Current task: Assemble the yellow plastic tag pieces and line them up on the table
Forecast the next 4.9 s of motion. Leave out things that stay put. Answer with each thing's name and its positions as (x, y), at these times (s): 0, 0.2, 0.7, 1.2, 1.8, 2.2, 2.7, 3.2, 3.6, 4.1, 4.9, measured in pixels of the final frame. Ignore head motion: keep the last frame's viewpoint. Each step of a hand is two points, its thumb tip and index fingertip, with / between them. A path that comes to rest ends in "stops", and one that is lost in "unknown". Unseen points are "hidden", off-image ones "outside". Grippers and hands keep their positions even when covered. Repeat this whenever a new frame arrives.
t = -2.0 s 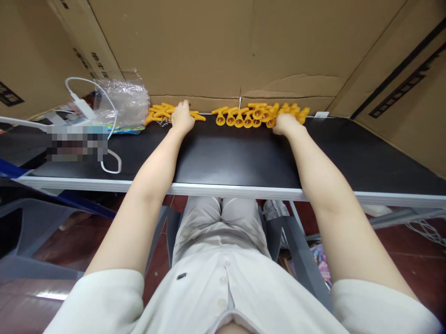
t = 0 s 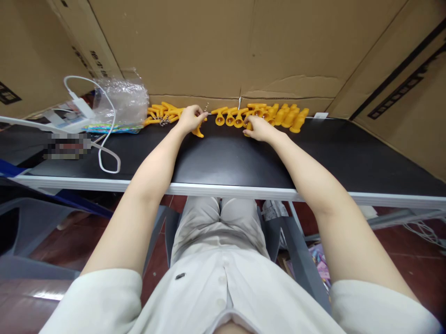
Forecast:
yellow T-handle corkscrew: (199, 124) (200, 129) (204, 134) (212, 126) (218, 121) stops
yellow plastic corkscrew sleeve: (249, 125) (249, 124) (248, 123) (243, 123) (240, 121) (239, 117) (238, 120) stops
left hand: (205, 113)/(204, 119) (210, 124)/(208, 128) (207, 136)/(203, 131) (210, 128)/(212, 127) (217, 125)/(218, 119) (215, 123)/(218, 114) (214, 124)/(217, 116) (214, 125)/(215, 116) (218, 125)/(219, 116) stops
right hand: (245, 132)/(242, 124) (244, 133)/(243, 121) (244, 133)/(244, 124) (244, 128)/(240, 122) (236, 127)/(234, 119) (234, 125)/(239, 112) (239, 101)/(240, 126) (235, 110)/(240, 125) (240, 101)/(236, 125) (245, 94)/(235, 127) (236, 117)/(240, 118)

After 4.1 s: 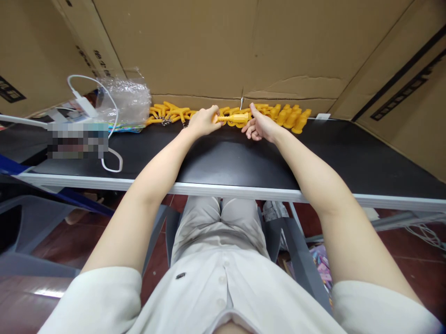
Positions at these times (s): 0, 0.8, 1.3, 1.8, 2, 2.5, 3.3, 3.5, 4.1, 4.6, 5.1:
yellow T-handle corkscrew: (220, 119) (219, 119) (220, 118) (220, 120) (220, 120) (220, 120) (221, 119) (221, 119) (249, 88) (248, 103) (251, 104)
yellow plastic corkscrew sleeve: (239, 118) (237, 119) (237, 119) (237, 120) (237, 120) (236, 120) (237, 119) (237, 118) (266, 90) (260, 100) (255, 109)
left hand: (220, 124)/(219, 116) (220, 124)/(218, 116) (220, 125)/(218, 117) (220, 125)/(218, 118) (220, 125)/(218, 118) (220, 125)/(218, 118) (220, 125)/(218, 118) (220, 125)/(219, 117) (210, 121)/(212, 106) (192, 117)/(189, 104) (191, 125)/(193, 124)
right hand: (248, 95)/(237, 128) (238, 117)/(242, 118) (236, 114)/(241, 119) (239, 110)/(242, 121) (240, 106)/(241, 122) (238, 122)/(241, 117) (240, 116)/(243, 117) (239, 116)/(243, 117) (257, 90)/(262, 84) (251, 115)/(245, 109) (260, 108)/(260, 102)

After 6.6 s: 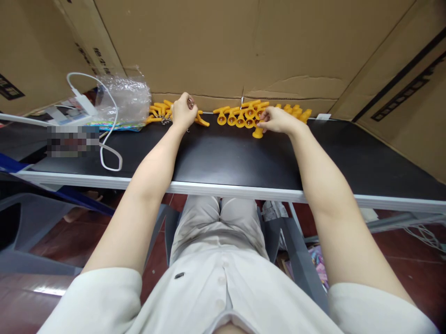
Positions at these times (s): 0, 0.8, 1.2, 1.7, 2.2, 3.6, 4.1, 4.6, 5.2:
yellow T-handle corkscrew: (197, 118) (203, 120) (205, 109) (208, 116) (213, 119) (219, 118) stops
yellow plastic corkscrew sleeve: (260, 128) (249, 127) (251, 120) (249, 121) (249, 123) (240, 119) stops
left hand: (192, 109)/(195, 104) (205, 119)/(204, 121) (206, 117)/(207, 113) (205, 124)/(209, 113) (208, 127)/(211, 115) (215, 125)/(218, 116) stops
right hand: (258, 128)/(259, 122) (241, 135)/(250, 130) (245, 129)/(246, 120) (247, 127)/(245, 121) (248, 129)/(245, 124) (237, 129)/(241, 113) (244, 100)/(244, 124) (239, 113)/(246, 120) (242, 100)/(244, 123)

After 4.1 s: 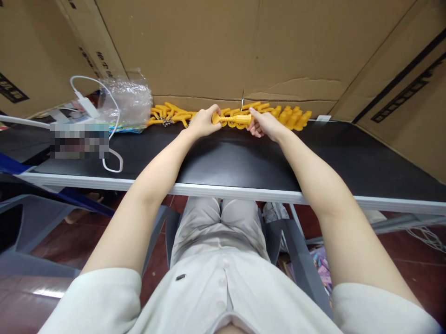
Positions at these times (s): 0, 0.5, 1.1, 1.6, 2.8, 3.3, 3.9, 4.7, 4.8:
right hand: (244, 102)/(244, 126) (239, 115)/(246, 122) (243, 102)/(244, 124) (242, 104)/(246, 121) (237, 116)/(246, 122) (244, 107)/(246, 124) (248, 102)/(244, 125) (239, 114)/(242, 118) (238, 113)/(243, 118)

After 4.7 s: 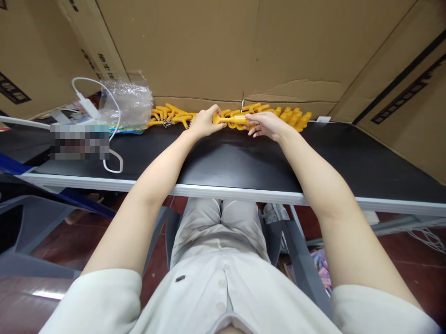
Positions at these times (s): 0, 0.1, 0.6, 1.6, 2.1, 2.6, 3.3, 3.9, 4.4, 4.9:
yellow T-handle corkscrew: (220, 120) (220, 120) (220, 119) (223, 114) (235, 92) hidden hidden hidden hidden hidden
yellow plastic corkscrew sleeve: (238, 119) (238, 119) (239, 119) (243, 112) (250, 92) hidden hidden hidden hidden hidden
left hand: (221, 126)/(220, 117) (221, 126)/(221, 116) (221, 126)/(220, 118) (225, 122)/(223, 108) (214, 124)/(215, 119) (214, 124)/(215, 125) (216, 129)/(217, 127) (232, 135)/(237, 132) (242, 132)/(245, 126) (234, 128)/(239, 128)
right hand: (239, 115)/(243, 119) (238, 114)/(243, 119) (239, 112)/(245, 119) (242, 99)/(245, 108) (236, 93)/(241, 89) (241, 117)/(241, 108) (293, 115)/(298, 109) (294, 124)/(294, 121) unknown

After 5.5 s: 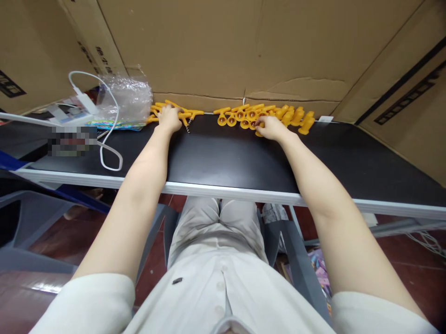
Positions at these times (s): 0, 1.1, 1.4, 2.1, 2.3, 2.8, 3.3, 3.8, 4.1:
yellow T-handle corkscrew: (183, 119) (205, 115) (216, 121) (220, 123) (219, 124) (218, 122) stops
yellow plastic corkscrew sleeve: (260, 129) (247, 124) (247, 124) (241, 121) (241, 120) (238, 121) stops
left hand: (187, 119)/(183, 112) (200, 120)/(204, 114) (211, 126)/(215, 120) (217, 128)/(219, 122) (215, 130)/(217, 123) (213, 126)/(217, 121) stops
right hand: (258, 129)/(254, 127) (245, 134)/(247, 126) (248, 130)/(246, 125) (236, 128)/(236, 118) (234, 128)/(236, 115) (234, 109)/(243, 125) (233, 119)/(245, 122) (237, 105)/(243, 128) (234, 111)/(244, 123)

